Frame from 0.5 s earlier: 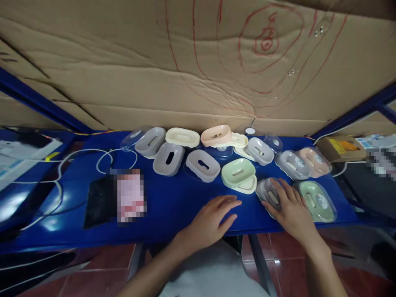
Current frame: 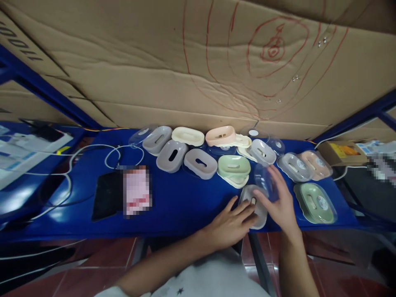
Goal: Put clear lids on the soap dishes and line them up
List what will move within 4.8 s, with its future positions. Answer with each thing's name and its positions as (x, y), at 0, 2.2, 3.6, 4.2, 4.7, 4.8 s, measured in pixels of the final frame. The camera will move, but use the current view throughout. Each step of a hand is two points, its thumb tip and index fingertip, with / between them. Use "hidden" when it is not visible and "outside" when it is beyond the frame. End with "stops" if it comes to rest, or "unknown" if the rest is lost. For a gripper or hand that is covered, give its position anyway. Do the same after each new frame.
grey slotted soap tray: (254, 206) (175, 137) stops
cream soap dish base: (254, 201) (218, 132) stops
green slotted soap tray: (316, 203) (294, 202) (209, 129) (204, 130) stops
clear soap dish lid: (319, 201) (296, 201) hidden hidden hidden hidden
cream soap dish base: hidden hidden (196, 188) (208, 155) stops
left hand: (250, 230)/(257, 219) (206, 204)/(211, 196) (198, 195)/(180, 171) (195, 189)/(189, 173) (226, 207)/(230, 205) (228, 211)/(232, 209)
right hand: (252, 189)/(263, 168) (287, 212)/(308, 195) (210, 143)/(206, 134) (209, 173)/(204, 158) (262, 170)/(261, 161) (267, 172)/(265, 162)

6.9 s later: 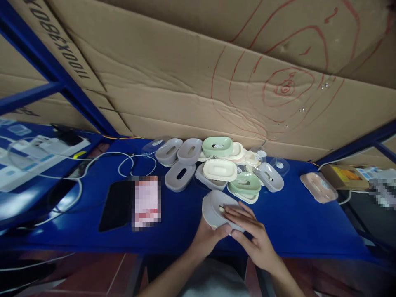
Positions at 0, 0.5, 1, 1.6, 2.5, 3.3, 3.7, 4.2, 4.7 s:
grey slotted soap tray: (223, 211) (258, 155) (261, 158) stops
cream soap dish base: (222, 212) (230, 225) (242, 208) (248, 152) stops
peach slotted soap tray: (319, 187) (319, 187) (319, 187) (319, 187) (248, 224) (227, 223) (229, 219) (192, 152) (183, 144)
clear soap dish lid: (321, 186) (321, 186) (321, 186) (321, 186) (252, 224) (249, 145) (246, 148) stops
cream soap dish base: hidden hidden hidden hidden hidden (227, 222) (229, 219) (220, 225) (220, 228)
left hand: (230, 223)/(227, 198) (239, 243)/(222, 198) (242, 232)/(229, 188) (235, 223)/(234, 216) (249, 250)/(245, 210) (217, 240)/(228, 228) (221, 235)/(230, 229) (188, 167)/(191, 161) (178, 164)/(180, 152)
right hand: (230, 237)/(224, 217) (254, 161)/(253, 152) (250, 220)/(245, 202) (261, 166)/(261, 148) (250, 242)/(249, 224) (245, 153)/(243, 141) (245, 199)/(242, 183) (225, 236)/(220, 215) (225, 242)/(220, 223)

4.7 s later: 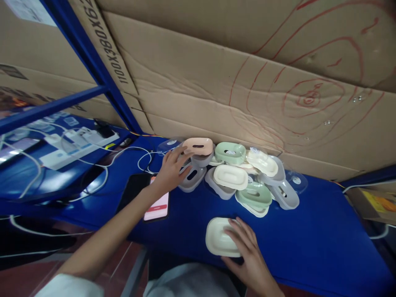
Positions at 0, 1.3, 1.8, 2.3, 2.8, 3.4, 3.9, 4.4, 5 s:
cream soap dish base: (231, 177) (231, 177) (234, 179) (209, 224) (206, 230) (206, 225) (198, 229) hidden hidden
cream soap dish base: (223, 237) (225, 146) stops
grey slotted soap tray: (220, 187) (220, 187) (220, 187) (220, 187) (215, 203) (206, 223) (198, 228) (207, 225) (207, 227)
clear soap dish lid: hidden hidden hidden hidden (207, 187) (207, 187) (210, 192) (205, 220) (205, 222)
left hand: (190, 165)/(193, 154) (215, 204)/(222, 193) (216, 214)/(223, 201) (201, 240)/(205, 238) (199, 237)/(203, 219) (195, 241)/(203, 232) (189, 248)/(196, 235) (201, 243)/(207, 221) (199, 247)/(204, 218)
right hand: (227, 252)/(224, 231) (239, 232)/(238, 217) (233, 192)/(229, 184) (225, 226)/(220, 216) (229, 229)/(221, 216) (218, 249)/(209, 242) (224, 214)/(217, 209) (233, 218)/(233, 206) (215, 246)/(201, 232)

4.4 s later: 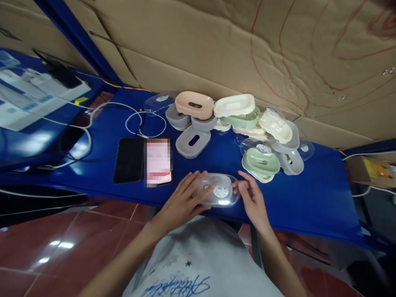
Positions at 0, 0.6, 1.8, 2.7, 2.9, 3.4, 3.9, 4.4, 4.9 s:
clear soap dish lid: (257, 148) (257, 148) (257, 148) (257, 148) (257, 148) (257, 148) (257, 148) (244, 168) (221, 183)
grey slotted soap tray: (216, 191) (214, 192) (230, 196) (320, 202) stops
clear soap dish lid: (219, 190) (216, 190) (233, 195) (321, 200) stops
green slotted soap tray: (261, 162) (261, 162) (261, 162) (261, 162) (261, 162) (239, 167) (216, 184) (214, 187) (219, 184)
cream soap dish base: (261, 175) (261, 175) (261, 175) (261, 175) (253, 177) (227, 191) (216, 185) (214, 188) hidden
left hand: (208, 205)/(215, 187) (206, 207)/(211, 184) (215, 212)/(226, 184) (219, 204)/(226, 189) (221, 207)/(229, 191) (214, 202)/(218, 199) (208, 199)/(216, 191) (203, 201)/(212, 190) (209, 198)/(210, 172)
right hand: (241, 184)/(239, 173) (220, 205)/(208, 196) (225, 210)/(217, 201) (280, 195)/(284, 183) (252, 190)/(250, 181) (240, 184)/(240, 172) (226, 203)/(215, 194) (245, 182)/(247, 166) (227, 199)/(216, 191)

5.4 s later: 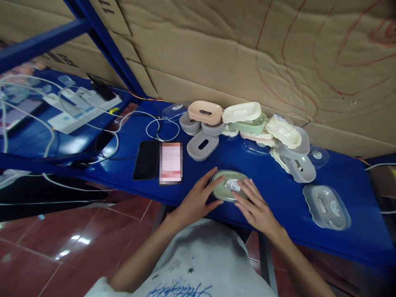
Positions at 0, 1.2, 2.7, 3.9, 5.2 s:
clear soap dish lid: (230, 185) (236, 182) (346, 181) stops
cream soap dish base: (242, 113) (242, 113) (242, 113) (236, 114) (232, 182)
green slotted soap tray: (228, 186) (235, 185) (344, 183) stops
grey slotted soap tray: (203, 145) (203, 145) (230, 180) (212, 154) (210, 153)
grey slotted soap tray: (299, 166) (299, 166) (298, 164) (259, 172) (232, 182)
left hand: (220, 201)/(224, 176) (224, 200)/(229, 179) (221, 193)/(227, 189) (214, 178)/(217, 162) (224, 194)/(232, 188)
right hand: (239, 203)/(234, 193) (241, 199)/(238, 186) (295, 170)/(295, 166) (238, 122)/(239, 121) (270, 176)/(268, 161)

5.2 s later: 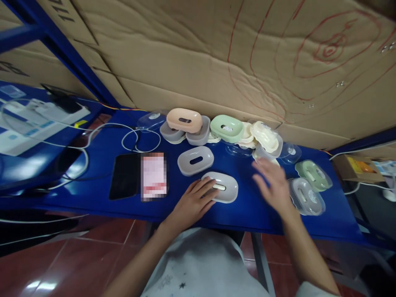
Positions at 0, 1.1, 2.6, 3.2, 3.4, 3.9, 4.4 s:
cream soap dish base: (265, 137) (265, 137) (265, 137) (272, 138) (267, 135) (224, 190) (224, 188)
grey slotted soap tray: (196, 160) (196, 160) (202, 168) (222, 180) (219, 180) (213, 174) (223, 189)
grey slotted soap tray: (220, 187) (217, 188) (336, 210) (334, 205) stops
clear soap dish lid: (239, 148) (236, 173) (338, 208) (336, 204) stops
left hand: (212, 201)/(220, 193) (212, 201)/(214, 180) (199, 186)/(202, 176) (210, 195)/(217, 188) (209, 194)/(214, 189) (206, 190)/(209, 184) (216, 204)/(220, 200)
right hand: (253, 176)/(249, 163) (242, 186)/(246, 169) (323, 215)/(350, 215) (274, 151)/(275, 146) (273, 150)/(273, 148) (239, 207)/(234, 198) (234, 203)/(228, 189)

